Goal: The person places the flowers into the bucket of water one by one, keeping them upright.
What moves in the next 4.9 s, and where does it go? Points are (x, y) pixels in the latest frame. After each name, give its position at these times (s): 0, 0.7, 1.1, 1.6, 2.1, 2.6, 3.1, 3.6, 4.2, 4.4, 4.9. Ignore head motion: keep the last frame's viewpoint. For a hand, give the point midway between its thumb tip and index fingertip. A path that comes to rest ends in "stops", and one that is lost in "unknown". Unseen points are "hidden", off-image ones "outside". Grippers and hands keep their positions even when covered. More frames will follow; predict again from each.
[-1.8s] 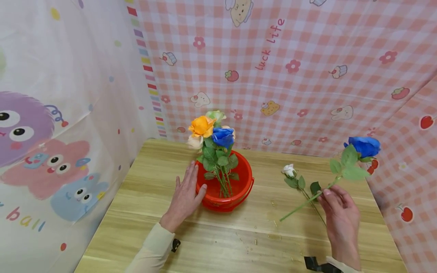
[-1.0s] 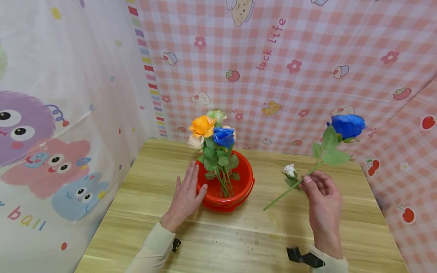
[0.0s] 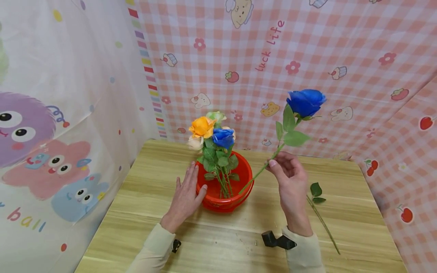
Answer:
blue rose: (283, 141) (250, 138) (232, 142) (220, 148) (217, 153) (213, 155) (211, 156) stops
right hand: (268, 157) (240, 157) (227, 159) (219, 164) (216, 169) (212, 171) (212, 171) (210, 171) (217, 169) (223, 168) (244, 167)

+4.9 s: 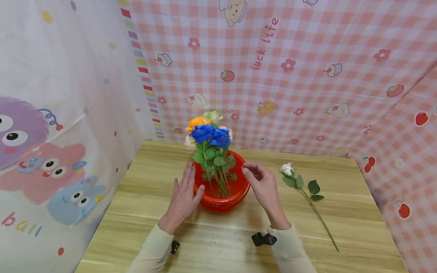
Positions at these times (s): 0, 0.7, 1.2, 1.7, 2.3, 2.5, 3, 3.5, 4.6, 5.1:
right hand: (241, 166) (264, 170) (276, 177) (290, 182) (304, 187) (307, 189) (313, 195) (314, 198) (308, 206) (308, 207)

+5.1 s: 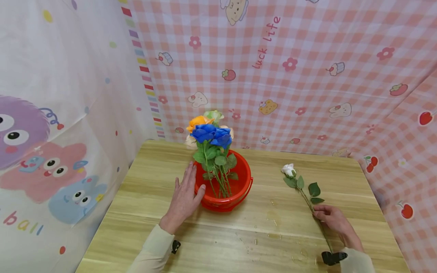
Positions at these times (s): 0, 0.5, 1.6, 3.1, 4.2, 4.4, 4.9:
white rose: (304, 195) (305, 195) (310, 179) (309, 159) (295, 147) (292, 145) (281, 136)
right hand: (309, 207) (309, 208) (308, 198) (298, 180) (282, 170) (278, 167) (268, 160)

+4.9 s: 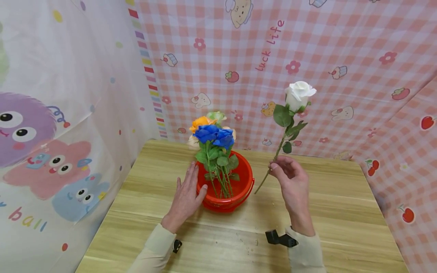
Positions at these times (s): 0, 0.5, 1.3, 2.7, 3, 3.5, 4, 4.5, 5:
white rose: (283, 138) (272, 134) (246, 145) (219, 157) (216, 155) (210, 159) (204, 160) (196, 162) (195, 163)
right hand: (270, 161) (258, 158) (240, 165) (222, 173) (219, 171) (217, 174) (213, 174) (211, 176) (213, 174)

